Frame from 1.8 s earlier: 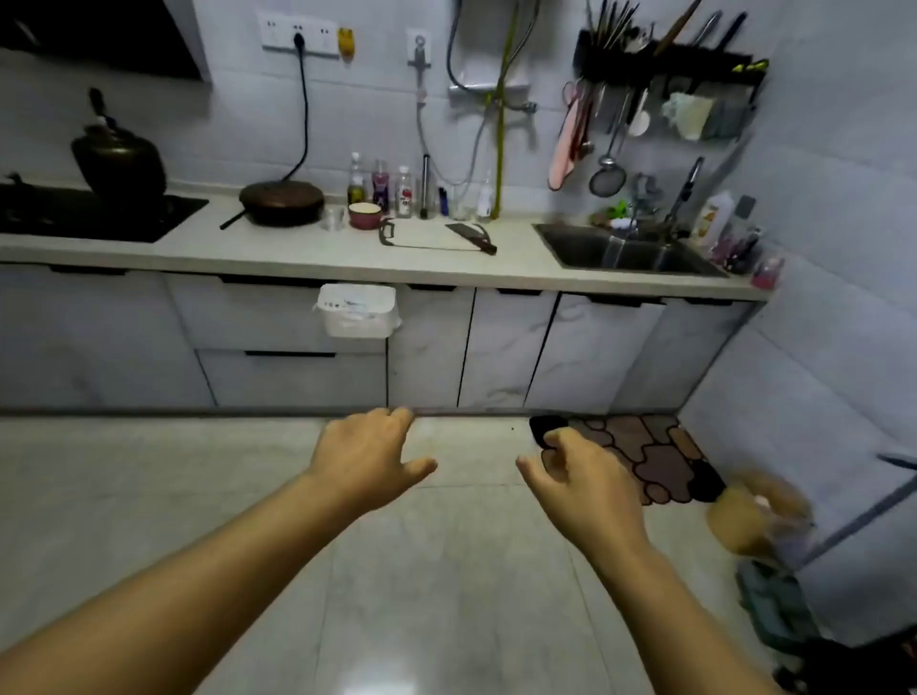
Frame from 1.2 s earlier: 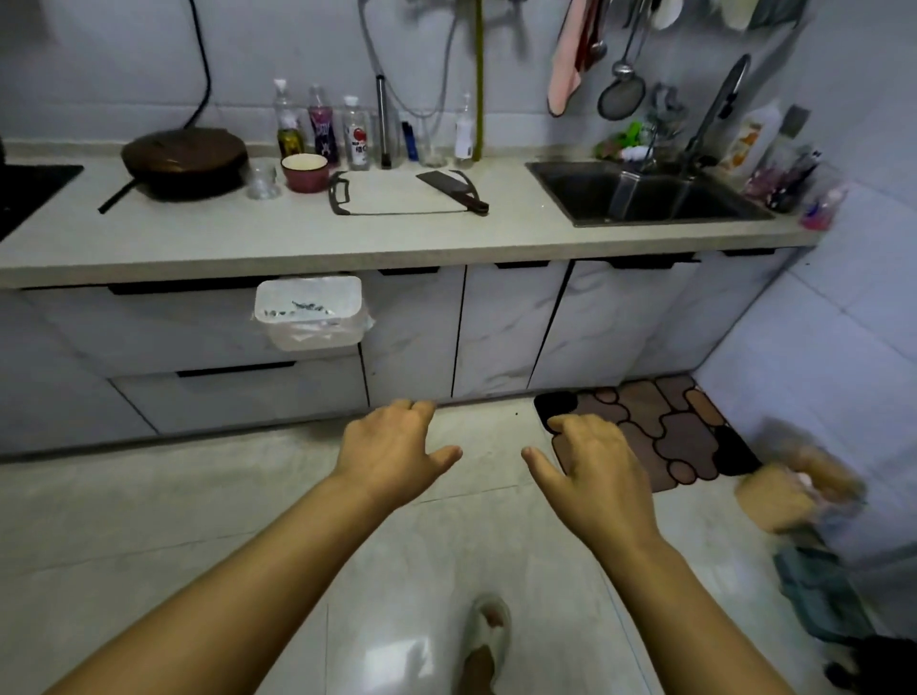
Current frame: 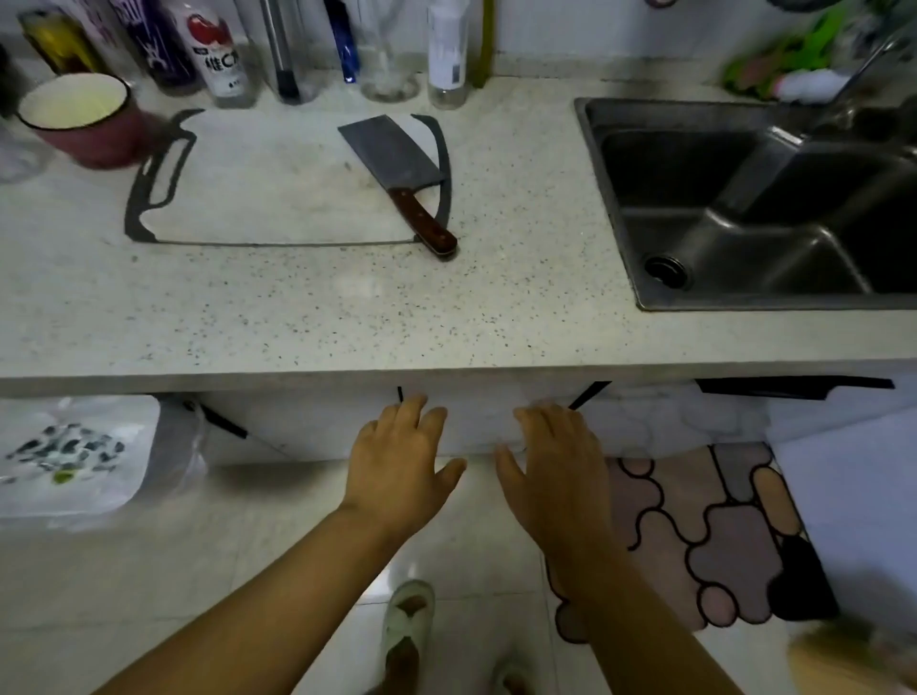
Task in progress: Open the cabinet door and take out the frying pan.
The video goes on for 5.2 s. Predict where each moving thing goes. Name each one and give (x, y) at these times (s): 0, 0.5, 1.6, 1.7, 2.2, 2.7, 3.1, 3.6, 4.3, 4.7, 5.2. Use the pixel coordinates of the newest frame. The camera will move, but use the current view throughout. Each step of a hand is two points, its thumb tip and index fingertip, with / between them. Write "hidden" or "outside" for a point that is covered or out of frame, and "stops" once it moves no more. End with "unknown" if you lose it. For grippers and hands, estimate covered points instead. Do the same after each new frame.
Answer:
marble-patterned cabinet door with black handle: (480, 411) (480, 411) (480, 411) (480, 411) (487, 415) (521, 461) (628, 497) (549, 469) stops
marble-patterned cabinet door with black handle: (304, 423) (304, 423) (304, 423) (304, 423) (304, 423) (304, 423) (304, 423) (304, 423) (304, 423) (339, 405) (314, 478)
left hand: (460, 461)/(440, 403) (486, 423)/(474, 398) (469, 394)/(485, 361) (469, 407)/(480, 388) (467, 435)/(457, 399) (519, 502)/(530, 490) (586, 501)/(628, 483) (491, 466)/(492, 439) (436, 446)/(431, 423) (435, 441)/(424, 431) (422, 491)/(404, 492)
right hand: (497, 463)/(518, 430) (529, 402)/(537, 383) (509, 387)/(510, 356) (515, 397)/(507, 374) (521, 416)/(521, 409) (504, 518)/(522, 493) (597, 593)/(589, 545) (514, 502)/(523, 493) (447, 449)/(455, 455) (459, 439)/(464, 441) (437, 453)/(442, 448)

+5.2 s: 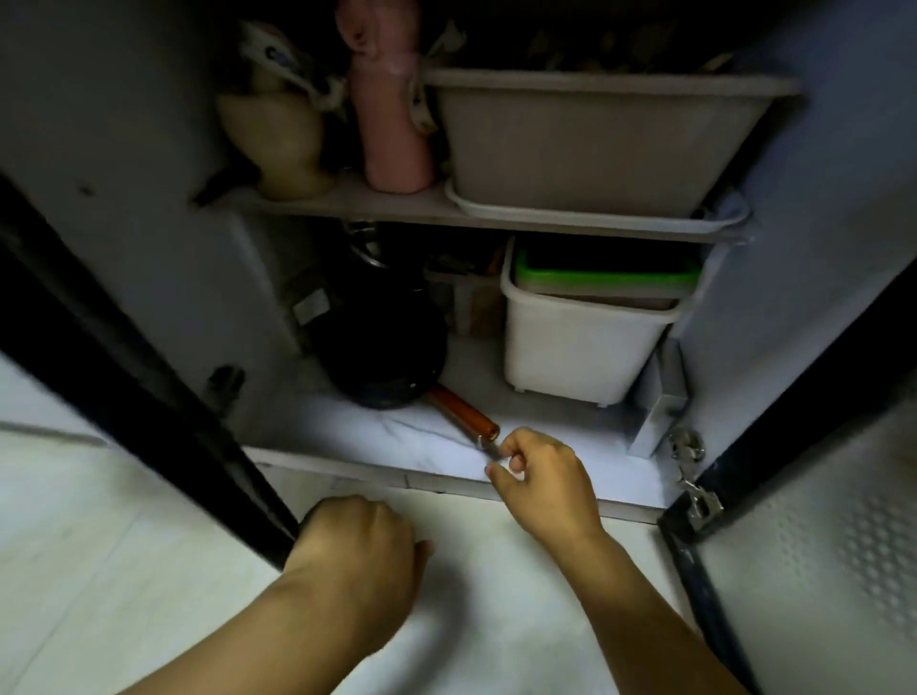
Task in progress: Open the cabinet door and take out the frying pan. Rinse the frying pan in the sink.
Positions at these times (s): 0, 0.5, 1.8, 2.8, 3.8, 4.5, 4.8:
black frying pan with wooden handle: (381, 348) (369, 350) (526, 493) (797, 466) hidden hidden hidden
marble-patterned cabinet door with black handle: (122, 375) outside (93, 337) (267, 254) (237, 299) (237, 299) hidden
left hand: (431, 529)/(389, 530) (383, 541)/(336, 533) (439, 535)/(389, 523) (509, 486)/(475, 365) unknown
right hand: (487, 456)/(501, 449) (447, 411)/(462, 389) (627, 614)/(646, 604) (828, 682)/(833, 663) unknown

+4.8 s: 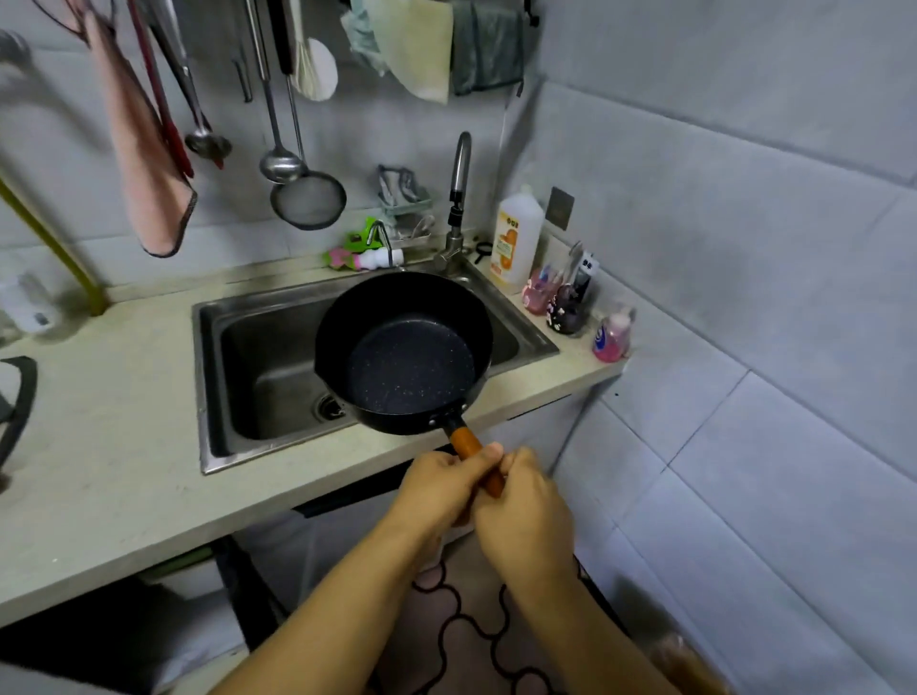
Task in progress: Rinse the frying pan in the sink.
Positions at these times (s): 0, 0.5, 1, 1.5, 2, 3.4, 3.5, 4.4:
black frying pan with wooden handle: (404, 351) (414, 268) (424, 272) (424, 266) (420, 269) (439, 280) (444, 281) (442, 295)
metal faucet lever: (481, 248) (476, 254) (471, 261) (466, 268) (460, 274) hidden hidden hidden
left hand: (503, 444)/(496, 477) (449, 349)/(451, 354) (403, 331)/(399, 333) (400, 313)/(393, 320) (398, 313)/(390, 318) (409, 329)/(400, 325) (415, 329)/(406, 329) (397, 325)/(391, 325)
right hand: (490, 469)/(501, 472) (454, 366)/(460, 361) (462, 284)/(467, 283) (452, 244)/(454, 242) (460, 247)/(457, 249) (468, 269)/(467, 269) (473, 265)/(472, 268) (476, 284)/(483, 291)

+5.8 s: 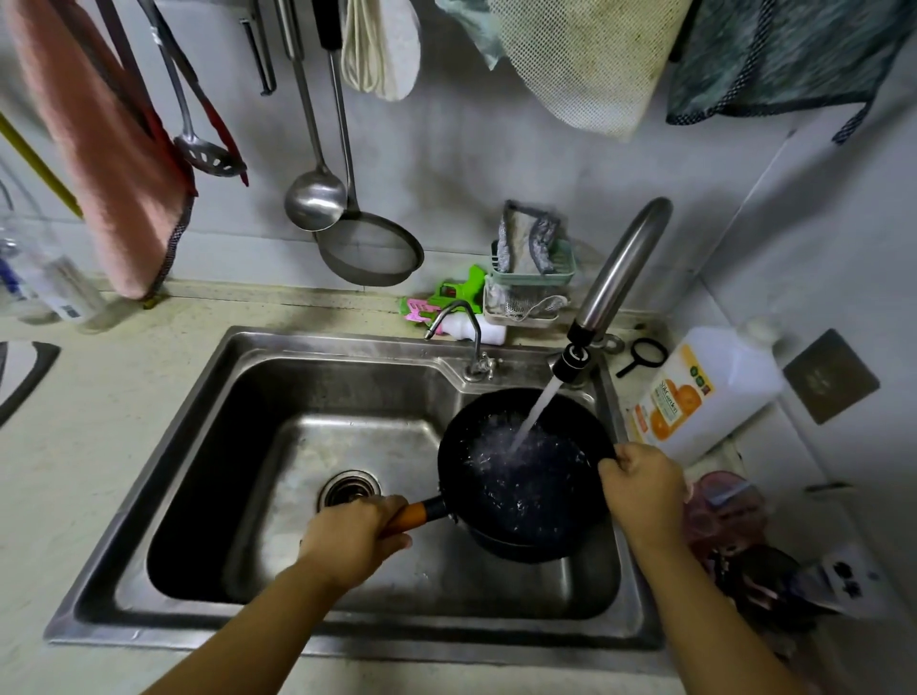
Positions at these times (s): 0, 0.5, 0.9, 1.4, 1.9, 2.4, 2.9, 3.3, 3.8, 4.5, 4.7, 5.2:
black frying pan with wooden handle: (526, 473) (501, 466) (504, 513) (496, 522) (495, 484) (510, 490) (492, 484) (477, 482) (500, 470) (498, 451) (499, 454) (523, 445)
left hand: (416, 529)/(409, 507) (383, 489)/(381, 458) (392, 506)/(383, 491) (379, 533)/(373, 514) (384, 495)/(371, 503) (418, 509)/(410, 498) (410, 502)/(394, 519) (408, 511)/(385, 534) (423, 511)/(417, 531) (413, 494)/(416, 526) (415, 492)/(418, 526) (463, 467)/(461, 496)
right hand: (614, 462)/(622, 484) (582, 468)/(589, 470) (578, 475)/(585, 495) (532, 478)/(537, 470) (539, 444)/(550, 417) (556, 439)/(564, 422) (556, 459)/(569, 430) (565, 465)/(572, 437) (540, 480)/(560, 441) (546, 450)/(568, 413) (549, 444)/(568, 412) (582, 448)/(592, 426)

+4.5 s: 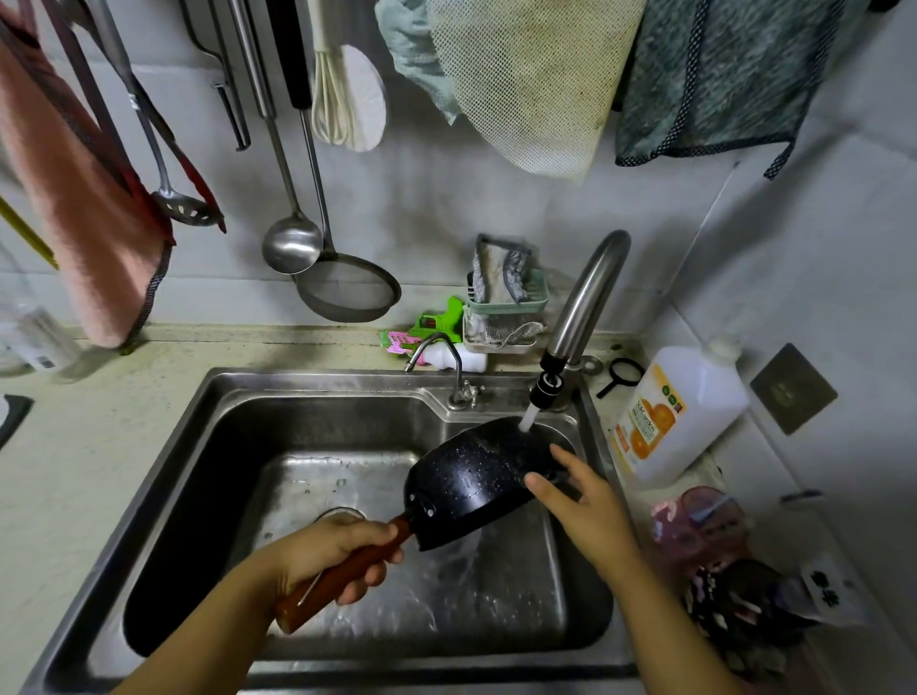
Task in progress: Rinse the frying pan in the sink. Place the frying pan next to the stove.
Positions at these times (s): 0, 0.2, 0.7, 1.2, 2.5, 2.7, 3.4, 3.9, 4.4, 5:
black frying pan with wooden handle: (480, 481) (482, 484) (505, 474) (508, 464) (396, 480) (386, 483) (385, 451) (389, 450) (389, 446) (365, 480)
left hand: (398, 531)/(402, 564) (399, 529)/(404, 564) (446, 500)/(445, 529) (461, 499)/(455, 514) (305, 568)/(313, 551) (307, 582)/(304, 573) (338, 528)/(326, 538) (348, 533)/(335, 538) (350, 536)/(331, 535) (313, 593)/(295, 571)
right hand: (527, 477)/(548, 438) (530, 471)/(547, 438) (564, 473)/(572, 450) (530, 483)/(562, 443) (521, 493)/(529, 478) (527, 481)/(534, 462) (551, 408)/(540, 399) (542, 398)/(537, 405) (563, 389)/(549, 395) (472, 461)/(468, 463)

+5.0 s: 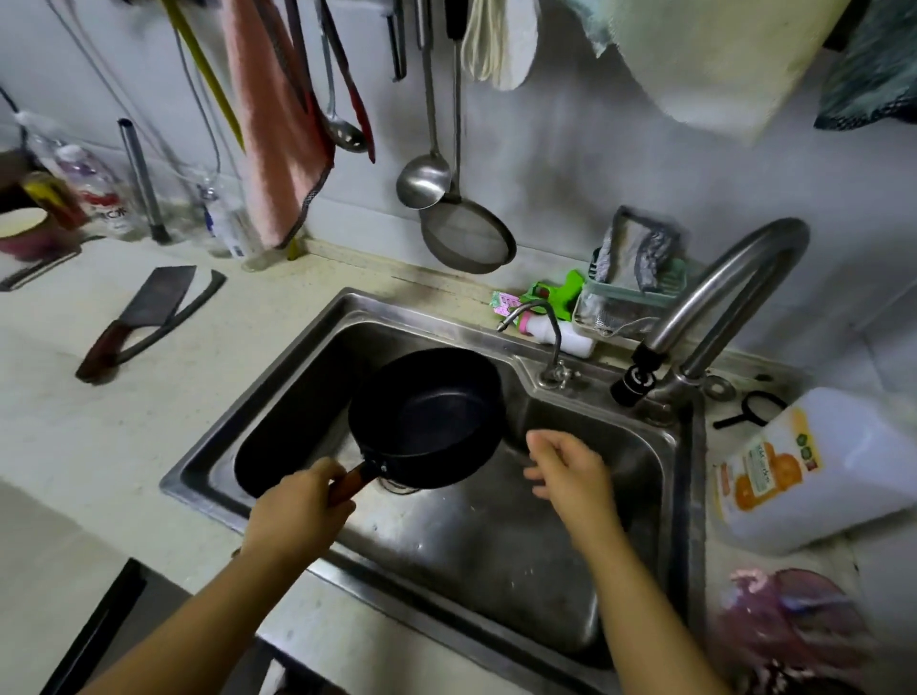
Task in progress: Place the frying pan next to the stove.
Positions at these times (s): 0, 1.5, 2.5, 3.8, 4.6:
black frying pan with wooden handle: (427, 417) outside outside outside outside
left hand: (356, 493)/(348, 469) outside outside outside outside
right hand: (531, 435)/(529, 437) outside outside outside outside

